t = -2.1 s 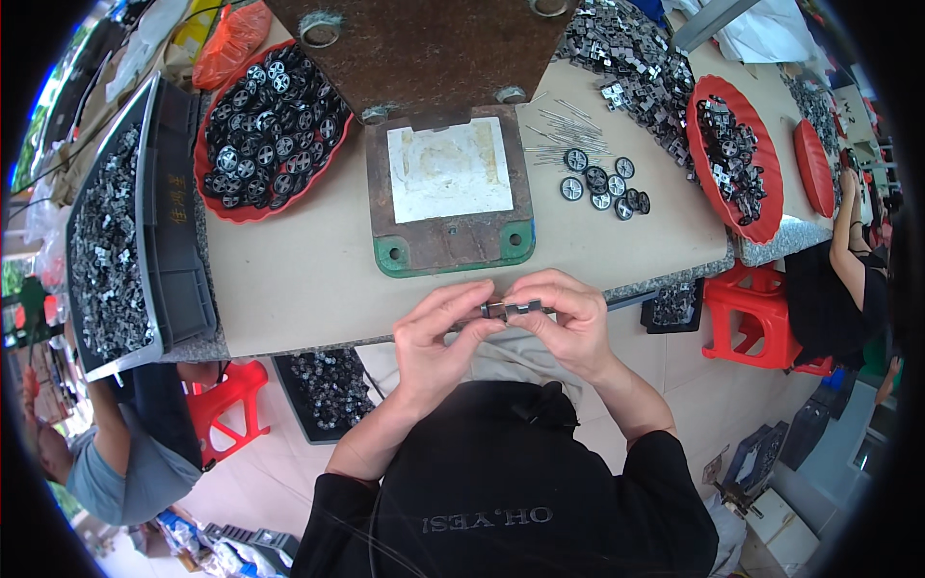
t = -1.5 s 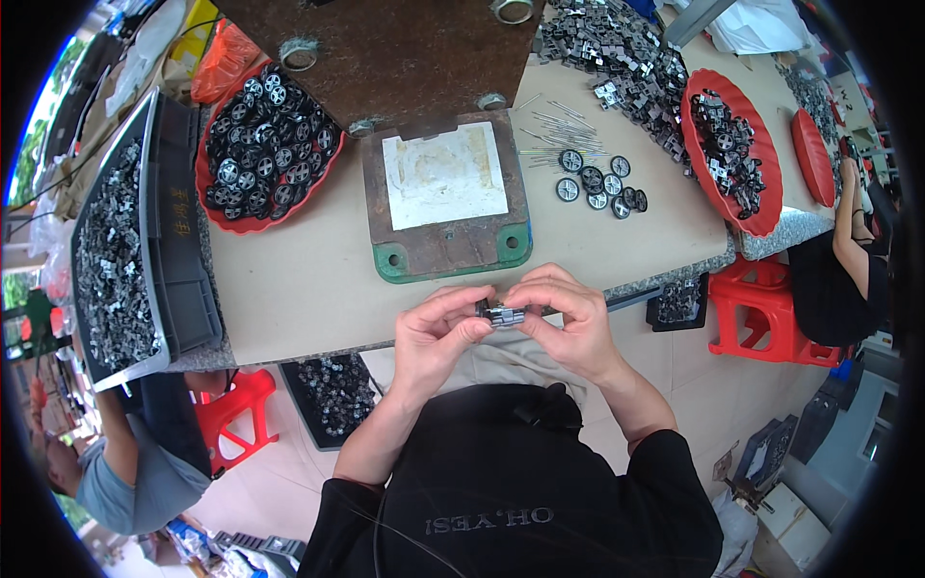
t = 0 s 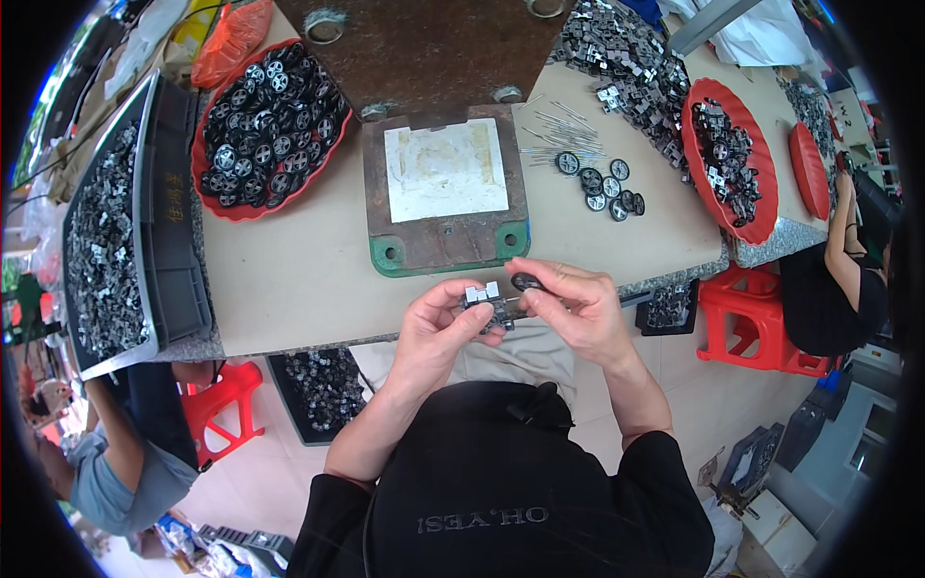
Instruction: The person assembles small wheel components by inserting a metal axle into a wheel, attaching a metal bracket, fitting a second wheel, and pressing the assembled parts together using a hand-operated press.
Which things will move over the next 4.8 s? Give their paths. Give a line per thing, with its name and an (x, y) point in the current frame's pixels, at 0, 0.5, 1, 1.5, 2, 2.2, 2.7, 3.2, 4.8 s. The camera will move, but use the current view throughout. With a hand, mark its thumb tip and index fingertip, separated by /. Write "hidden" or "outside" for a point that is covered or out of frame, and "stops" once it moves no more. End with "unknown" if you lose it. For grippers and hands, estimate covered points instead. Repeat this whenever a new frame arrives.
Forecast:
metal bracket with axle and wheel: (487, 303) (483, 298) (481, 299) (481, 302) (489, 308) (491, 311) (485, 303) (470, 282) (448, 166)
black spoked wheel: (526, 283) (517, 284) (512, 279) (510, 289) (519, 300) (521, 299) (517, 295) (477, 262) (444, 153)
left hand: (481, 307)/(484, 287) (480, 307)/(481, 284) (484, 313)/(480, 290) (483, 315)/(479, 292) (487, 318)/(491, 298) (488, 320)/(490, 301) (483, 317)/(484, 293) (465, 293)/(465, 257) (443, 177)/(427, 158)
right hand: (533, 297)/(516, 262) (523, 305)/(510, 270) (519, 302)/(512, 263) (520, 306)/(515, 267) (522, 308)/(514, 282) (518, 317)/(512, 291) (509, 322)/(511, 294) (502, 290)/(507, 273) unknown

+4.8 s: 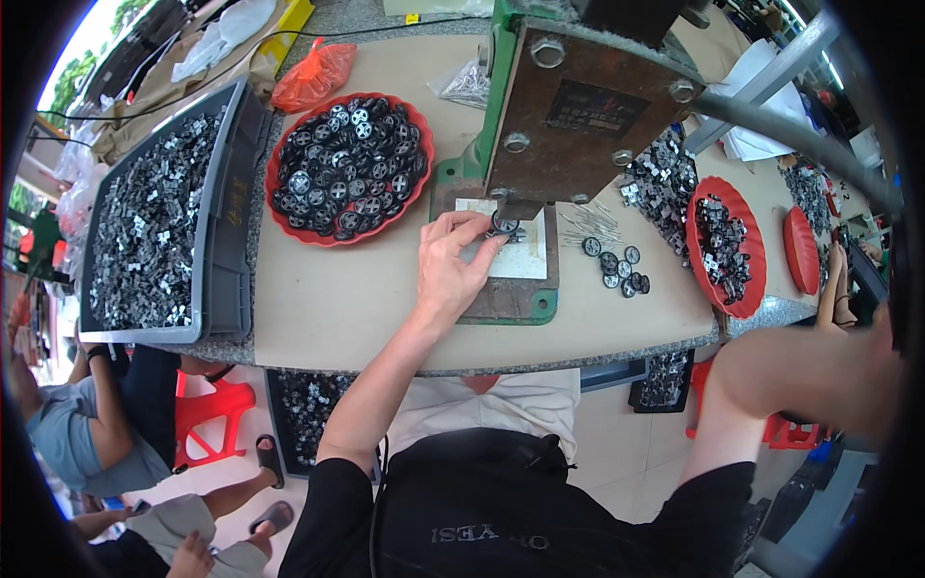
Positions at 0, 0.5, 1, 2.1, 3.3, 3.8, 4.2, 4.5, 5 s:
metal bracket with axle and wheel: (503, 234) (506, 225) (504, 248) (737, 240) hidden hidden hidden hidden hidden
black spoked wheel: (504, 223) (505, 213) (514, 267) (738, 234) hidden hidden hidden hidden hidden
press lever with red grip: hidden (799, 191) (717, 40) hidden hidden hidden hidden hidden hidden
left hand: (498, 242)/(487, 224) (500, 233)/(483, 202) (503, 254)/(486, 214) (416, 219)/(408, 202) (459, 328)/(459, 341) (470, 334)/(485, 303) (482, 343)/(489, 311) (484, 347)/(490, 315) (488, 349)/(495, 318)

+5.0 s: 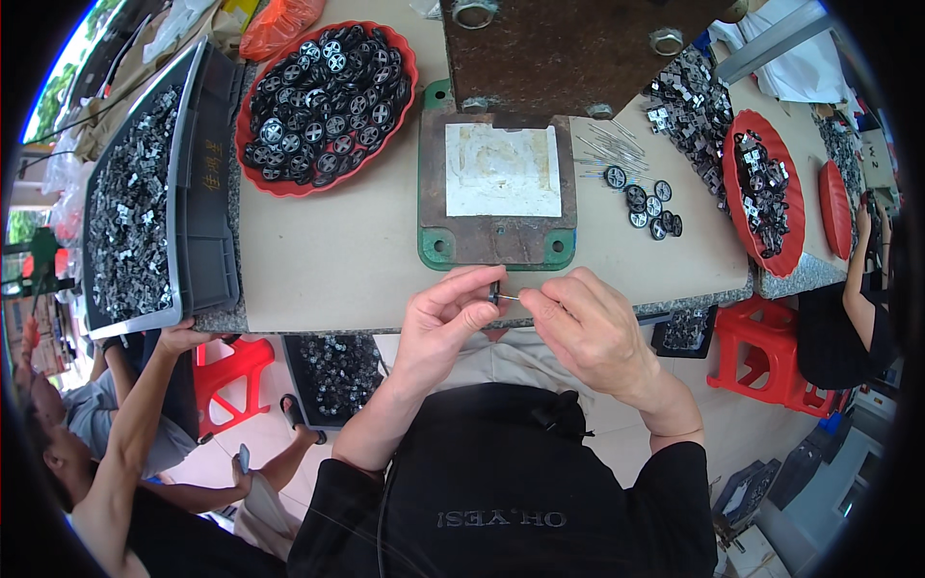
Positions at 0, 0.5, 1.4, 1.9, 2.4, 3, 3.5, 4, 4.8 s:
black spoked wheel: (494, 293) (501, 299) (498, 289) (504, 293) (501, 292) (503, 294) (505, 301) stops
thin metal axle: (510, 298) (515, 302) (526, 292) (534, 294) (532, 290) (534, 287) (533, 289) (534, 291) (533, 299)
metal bracket: hidden hidden (653, 111) (595, 261) (577, 273) (568, 275) (568, 275) (567, 279) (572, 291)
left hand: (489, 306)/(497, 268) (495, 316)/(501, 279) (489, 299)/(497, 264) (501, 305)/(505, 270) (503, 308)/(502, 273) (509, 312)/(503, 278) (511, 317)/(508, 281) stops
right hand: (544, 323)/(537, 300) (546, 317)/(541, 303) (650, 118)/(664, 100) (610, 270)/(599, 222) (571, 293)/(584, 252) (561, 291)/(582, 260) (560, 292)/(582, 260) (554, 299)/(576, 268) (574, 318)/(583, 253)

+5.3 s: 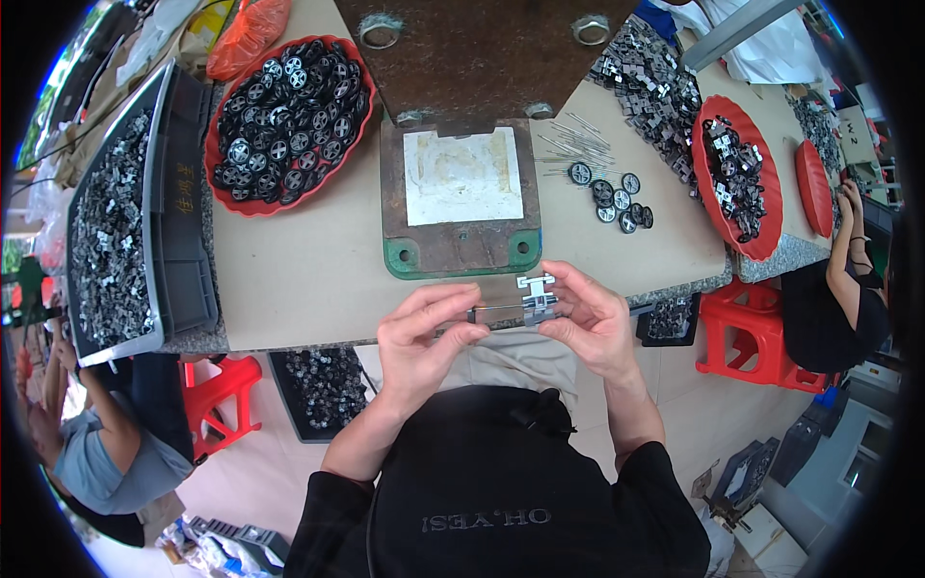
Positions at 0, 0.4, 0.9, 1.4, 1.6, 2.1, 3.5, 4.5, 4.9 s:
black spoked wheel: (471, 314) (469, 313) (476, 308) (476, 313) (475, 315) (477, 305) (487, 296) (468, 306) (467, 306)
metal bracket: (538, 296) (534, 298) (536, 299) (534, 284) (532, 283) (530, 294) (507, 289) (486, 299) (486, 299)
black spoked wheel: (580, 173) (580, 173) (580, 173) (580, 173) (580, 173) (580, 173) (580, 173) (551, 261) (514, 304)
left hand: (478, 329)/(474, 296) (478, 327)/(471, 293) (483, 328)/(476, 291) (486, 324)/(483, 299) (478, 319)/(475, 289) (480, 323)/(474, 287) (490, 312)/(472, 260) (484, 310)/(489, 286) (486, 309)/(488, 284)
right hand: (540, 322)/(545, 259) (544, 326)/(545, 259) (539, 309)/(544, 263) (531, 303)/(536, 255) (528, 306)/(529, 257) (532, 298)/(547, 255) (513, 308)/(516, 268) (543, 274)/(538, 246) (528, 323)/(510, 284)

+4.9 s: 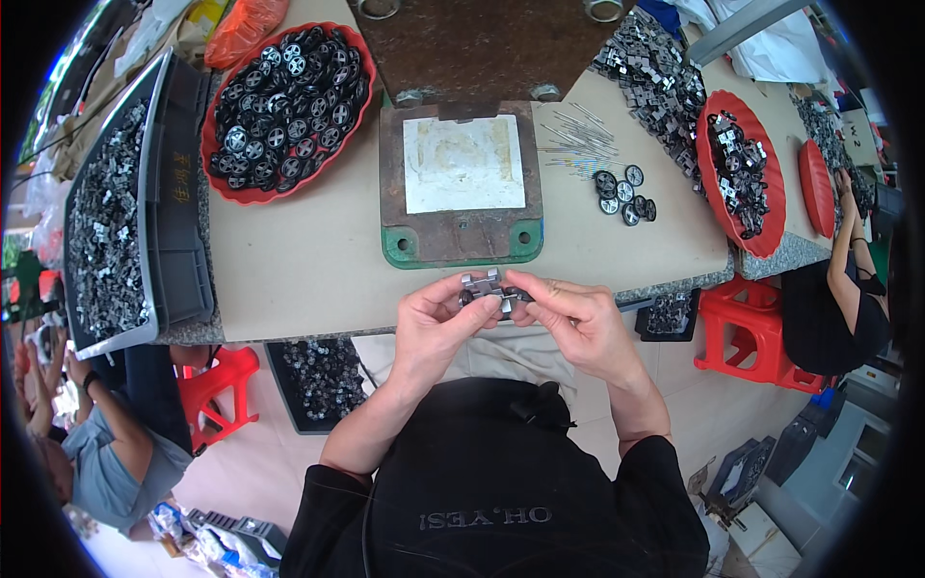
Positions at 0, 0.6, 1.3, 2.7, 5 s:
black spoked wheel: (467, 296) (469, 298) (464, 302) (455, 280) (466, 160)
metal bracket: (487, 289) (488, 288) (483, 290) (469, 274) (459, 149)
black spoked wheel: (516, 295) (522, 286) (514, 289) (493, 270) (471, 140)
left hand: (487, 299)/(489, 275) (495, 305)/(493, 275) (489, 307)/(478, 270) (476, 286)/(477, 261) (462, 160)/(453, 141)
right hand: (530, 315)/(512, 275) (528, 302)/(517, 266) (523, 309)/(520, 270) (505, 284)/(503, 271) unknown

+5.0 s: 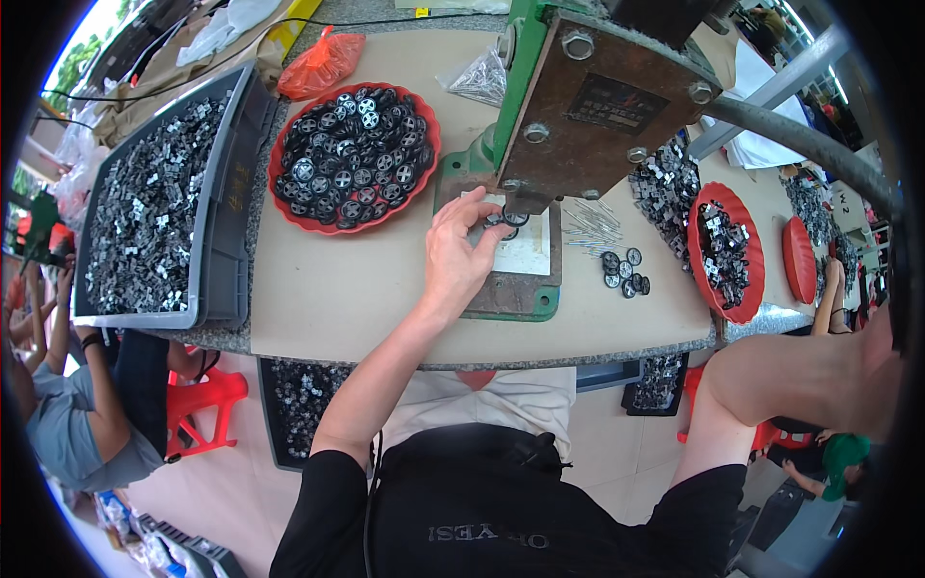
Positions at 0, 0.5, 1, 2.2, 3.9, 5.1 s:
metal bracket: (500, 221) (499, 223) (499, 252) hidden hidden hidden
black spoked wheel: (515, 215) (509, 218) (506, 275) hidden hidden hidden
press lever with red grip: hidden (779, 248) (713, 49) hidden hidden hidden
black spoked wheel: hidden hidden hidden (387, 165) (380, 302) hidden
left hand: (501, 230)/(495, 213) (501, 230)/(495, 214) (489, 256)/(487, 236) (389, 165)/(385, 154) (373, 300)/(378, 274) (501, 285)/(509, 269)

